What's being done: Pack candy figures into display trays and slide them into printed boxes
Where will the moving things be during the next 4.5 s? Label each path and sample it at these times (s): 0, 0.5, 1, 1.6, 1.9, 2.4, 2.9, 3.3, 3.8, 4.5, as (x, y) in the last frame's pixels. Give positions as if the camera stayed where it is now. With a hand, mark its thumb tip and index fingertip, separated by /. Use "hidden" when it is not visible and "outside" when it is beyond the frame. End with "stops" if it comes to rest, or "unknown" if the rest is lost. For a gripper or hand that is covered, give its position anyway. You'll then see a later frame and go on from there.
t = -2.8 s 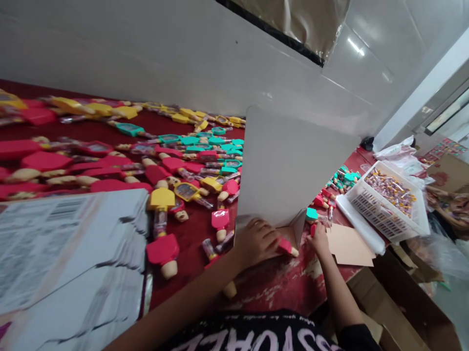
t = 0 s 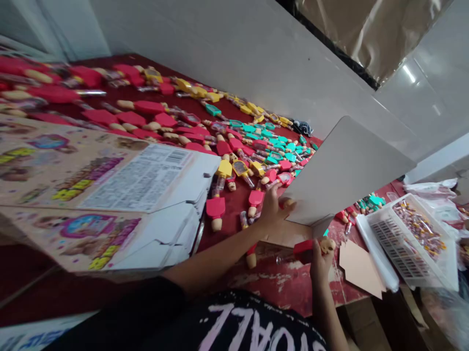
red candy figure: (304, 249) (282, 235) (284, 215) stops
red candy figure: (251, 252) (251, 252) (251, 252) (254, 262) (281, 253) (279, 245) (275, 226) (283, 223) stops
yellow candy figure: (224, 170) (224, 170) (224, 170) (224, 170) (224, 170) (224, 170) (224, 170) (223, 169) (276, 208) (311, 226)
left hand: (294, 205)/(285, 193) (294, 201)/(290, 202) (286, 199)/(286, 204) (245, 266)/(256, 255) (276, 245)/(282, 257) (264, 232)/(262, 233) (260, 224)/(260, 222) (233, 185)/(231, 181) (261, 236)/(254, 242) (289, 231)/(294, 225)
right hand: (311, 241)/(313, 246) (288, 232)/(290, 235) (277, 222)/(287, 212) (271, 263)/(268, 250) (306, 274)/(294, 240) (281, 244)/(281, 244) (273, 223)/(287, 213) (286, 238)/(304, 227) (320, 257)/(321, 223) (318, 229)/(316, 231)

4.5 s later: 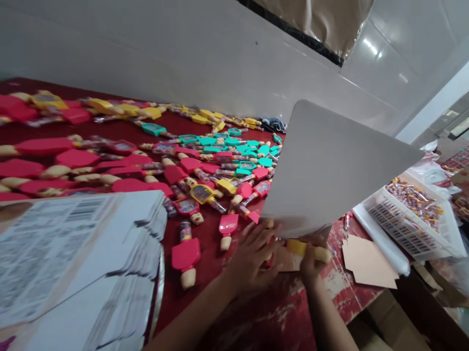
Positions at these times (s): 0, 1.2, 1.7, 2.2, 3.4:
yellow candy figure: (299, 248) (290, 229) (291, 218) hidden (287, 225)
yellow candy figure: (202, 193) (201, 192) (218, 200) (291, 214) (324, 246)
left hand: (273, 262)/(279, 252) (228, 194)/(219, 191) (240, 225)/(242, 222) (281, 244)/(286, 241) (301, 268)/(309, 257)
right hand: (310, 245)/(308, 248) (289, 223)/(292, 230) (292, 226)/(290, 218) unknown

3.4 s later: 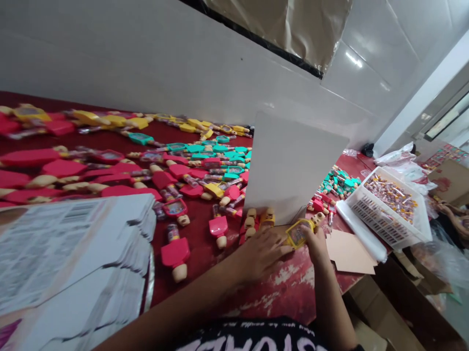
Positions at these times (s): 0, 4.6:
yellow candy figure: (299, 234) (267, 229)
left hand: (278, 253)/(286, 245) (269, 283)/(277, 272)
right hand: (302, 227)/(300, 223) (282, 265)/(281, 254)

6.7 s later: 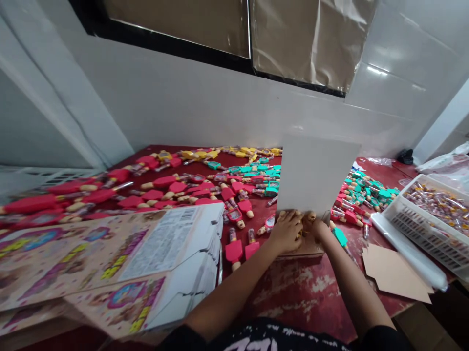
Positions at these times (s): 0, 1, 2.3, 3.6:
cardboard display tray with white back: (311, 190) (311, 190) (326, 197) (334, 191)
left hand: (300, 239)/(302, 229) (298, 238)/(301, 229) (288, 235)/(290, 231) (280, 334)/(280, 292)
right hand: (303, 222)/(307, 224) (329, 285)/(337, 275) (331, 286)/(339, 275) (332, 283)/(341, 273)

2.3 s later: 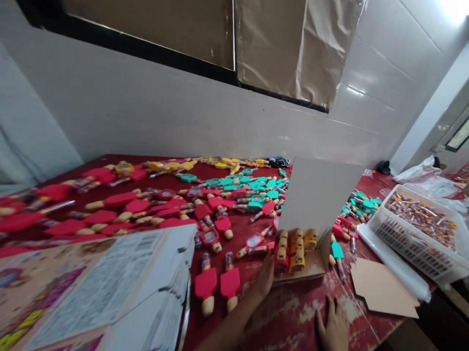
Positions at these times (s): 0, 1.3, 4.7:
cardboard display tray with white back: (314, 213) (322, 205) hidden
left hand: (273, 258)/(275, 252) outside/(262, 329) (170, 163)/(153, 167)
right hand: (320, 312)/(328, 298) (322, 308)/(331, 295) (245, 243)/(251, 233)

